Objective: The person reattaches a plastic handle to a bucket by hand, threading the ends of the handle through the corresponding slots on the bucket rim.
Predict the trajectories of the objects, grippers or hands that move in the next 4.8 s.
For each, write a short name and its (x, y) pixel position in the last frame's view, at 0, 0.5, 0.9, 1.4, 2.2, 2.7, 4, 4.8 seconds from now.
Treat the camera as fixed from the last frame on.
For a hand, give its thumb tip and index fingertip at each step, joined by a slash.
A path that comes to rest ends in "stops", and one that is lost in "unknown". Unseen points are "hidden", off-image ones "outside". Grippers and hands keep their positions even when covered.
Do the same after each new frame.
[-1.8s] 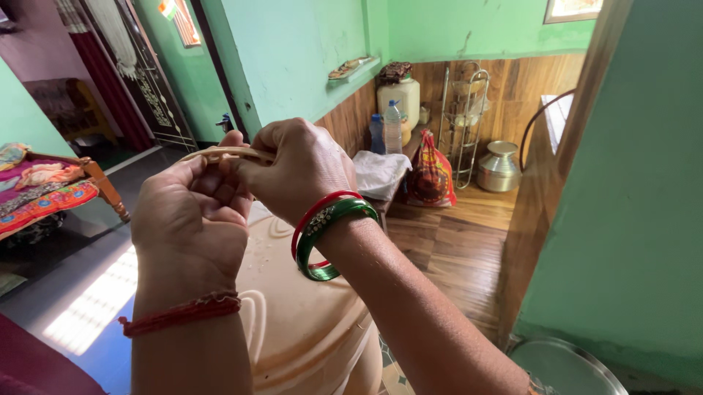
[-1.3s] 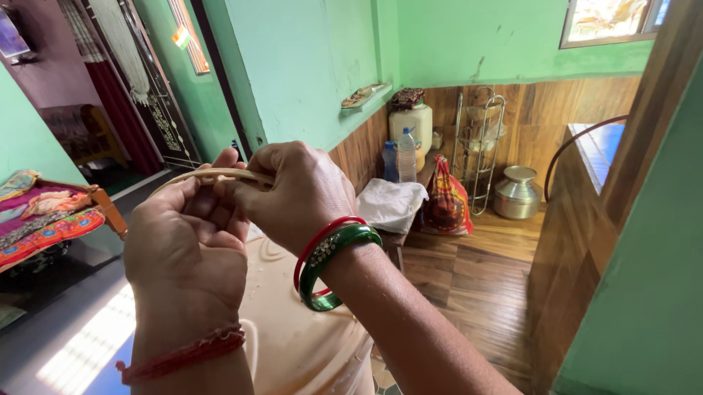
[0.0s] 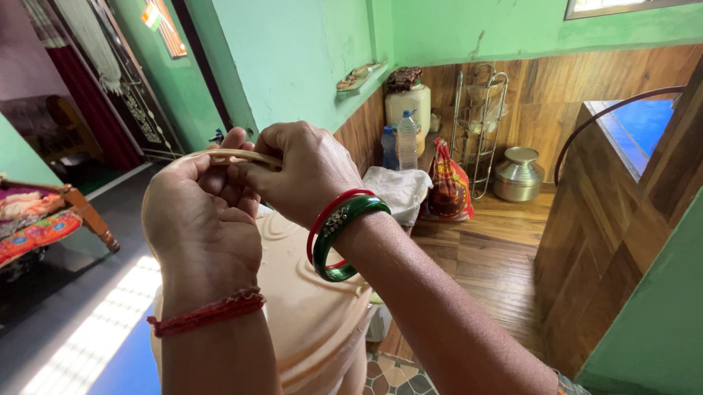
peach plastic bucket with lid and handle: (283, 298) (251, 294) (214, 303) (178, 306) (146, 324) (152, 319) (205, 293) (220, 288)
left hand: (201, 158)/(219, 141) (177, 157)/(193, 141) (142, 163)/(159, 148) (104, 182)/(116, 169) (67, 199)/(87, 186) (77, 204)/(94, 189) (116, 181)/(127, 172) (120, 187)/(140, 176)
right hand: (246, 170)/(261, 168) (202, 168)/(228, 164) (172, 179)/(190, 168) (127, 194)/(155, 178) (89, 211)/(120, 194) (97, 214)/(127, 197) (139, 195)/(166, 177) (158, 194)/(173, 178)

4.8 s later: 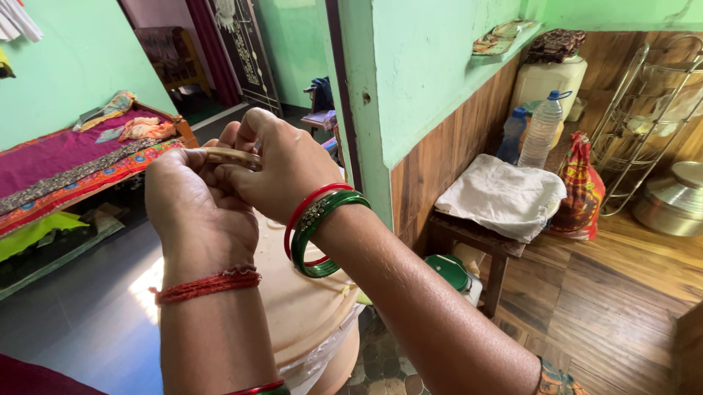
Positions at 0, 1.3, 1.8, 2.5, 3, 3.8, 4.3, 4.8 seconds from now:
peach plastic bucket with lid and handle: (280, 294) (309, 278) (275, 262) (217, 276) (197, 278) (174, 288) (147, 297) (123, 305)
left hand: (189, 151)/(212, 140) (214, 127)/(239, 107) (198, 111)/(218, 99) (150, 119)/(163, 108) (130, 128)/(146, 116) (110, 139)/(134, 123) (63, 146)/(87, 132) (35, 146)/(63, 131)
right hand: (227, 169)/(247, 150) (257, 140)/(271, 119) (232, 128)/(242, 109) (182, 141)/(193, 120) (155, 146)/(178, 121) (129, 158)/(164, 143) (73, 163)/(102, 146) (48, 161)/(92, 150)

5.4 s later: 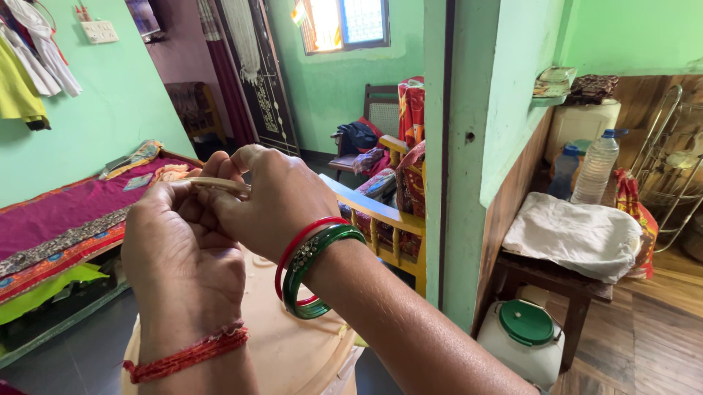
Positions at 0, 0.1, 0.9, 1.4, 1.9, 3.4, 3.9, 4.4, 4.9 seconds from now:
peach plastic bucket with lid and handle: (261, 335) (259, 328) (258, 297) (266, 282) (284, 271) (312, 268) (309, 267) (304, 262) (288, 254)
left hand: (181, 178)/(204, 166) (181, 176)/(202, 162) (191, 174)/(209, 162) (207, 163)/(222, 154) (230, 163)/(243, 154) (270, 159)/(276, 152) (273, 160)/(285, 152) (272, 162)/(290, 151) (282, 162)/(298, 150)
right hand: (209, 192)/(232, 185) (207, 189)/(232, 183) (212, 178)/(234, 175) (225, 169)/(247, 167) (249, 170)/(268, 171) (289, 175)/(309, 183) (285, 180)/(308, 189) (281, 185)/(306, 190) (276, 276)/(203, 274)

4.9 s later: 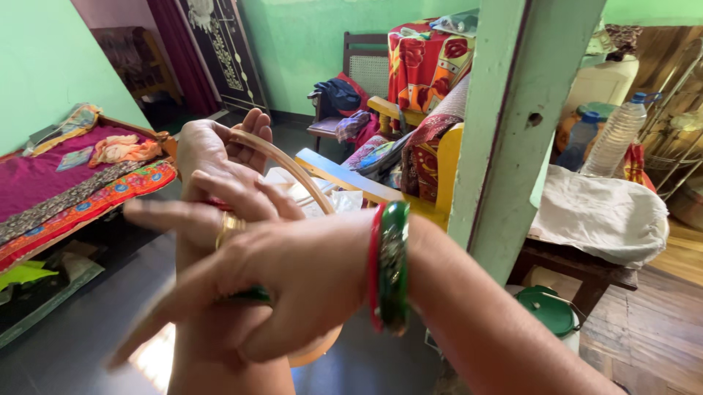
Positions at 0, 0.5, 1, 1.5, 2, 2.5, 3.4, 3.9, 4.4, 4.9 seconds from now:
peach plastic bucket with lid and handle: (280, 269) (270, 273) (254, 303) (244, 310) (235, 293) (239, 245) (268, 252) (278, 284) (268, 289) (267, 295)
left hand: (264, 147)/(285, 129) (225, 157)/(249, 139) (160, 178)/(191, 161) (148, 162)/(179, 149) (140, 146)/(172, 137) (155, 72)/(185, 70) (169, 71)/(192, 90) (175, 134)/(182, 136) (183, 147)/(167, 143) (179, 148)/(172, 146)
right hand: (274, 331)/(157, 354) (259, 311)/(135, 334) (217, 254)/(108, 259) (179, 250)/(188, 183) (177, 235)/(193, 163) (178, 153)/(200, 75) (230, 83)/(247, 95) (216, 112)/(231, 119) (221, 137)/(239, 143) (213, 135)/(232, 143)

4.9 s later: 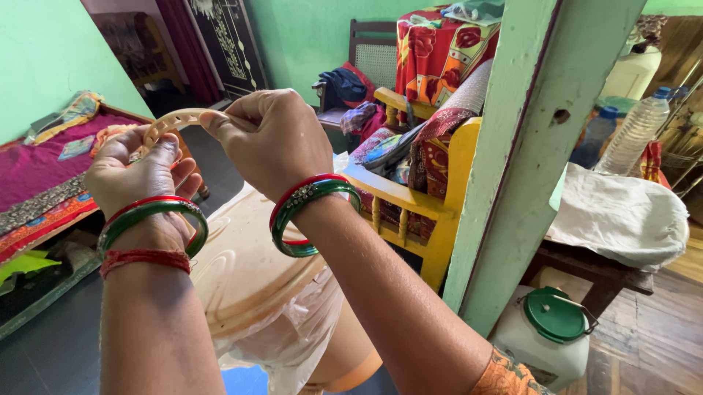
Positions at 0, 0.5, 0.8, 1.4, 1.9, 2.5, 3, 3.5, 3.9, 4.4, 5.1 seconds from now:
peach plastic bucket with lid and handle: (264, 287) (275, 281) (288, 271) (288, 258) (255, 252) (225, 236) (205, 236) (181, 210) (177, 208) (175, 220) (182, 226)
left hand: (169, 133)/(161, 131) (162, 121)/(151, 120) (172, 115)/(157, 112) (184, 121)/(170, 110) (145, 111)/(129, 99) (125, 106)/(107, 91) (118, 100)/(103, 87) (118, 137)/(108, 118) (119, 105)/(118, 95) (103, 99)/(118, 106) (103, 92)/(114, 99)
right hand: (203, 117)/(224, 126) (212, 108)/(231, 118) (230, 101)/(246, 112) (233, 106)/(252, 121) (188, 91)/(209, 103) (156, 93)/(182, 109) (144, 85)/(175, 102) (160, 57)/(179, 74) (161, 66)/(179, 77) (147, 108)/(168, 116) (129, 100)/(167, 115)

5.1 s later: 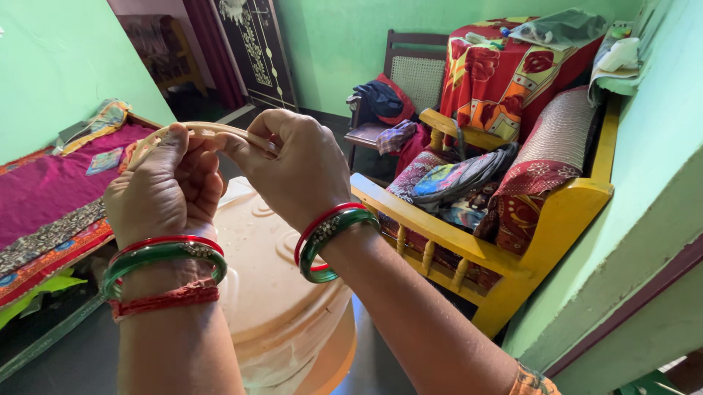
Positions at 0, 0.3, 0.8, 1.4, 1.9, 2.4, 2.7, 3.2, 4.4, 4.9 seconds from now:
peach plastic bucket with lid and handle: (264, 287) (268, 281) (269, 282) (269, 274) (258, 289) (240, 285) (238, 289) (227, 287) (267, 224) (281, 212)
left hand: (176, 124)/(187, 130) (174, 125)/(187, 133) (168, 122)/(181, 129) (155, 125)/(168, 134) (142, 130)/(157, 140) (130, 127)/(147, 139) (131, 131)/(149, 140) (126, 131)/(144, 142) (195, 101)/(205, 108) (217, 94)/(225, 102)
right hand: (216, 139)/(251, 153) (221, 144)/(245, 153) (215, 136)/(240, 143) (203, 138)/(232, 144) (186, 141)/(216, 149) (173, 141)/(201, 154) (177, 145)/(207, 152) (162, 147)/(196, 159) (225, 106)/(248, 121) (250, 99)/(269, 111)

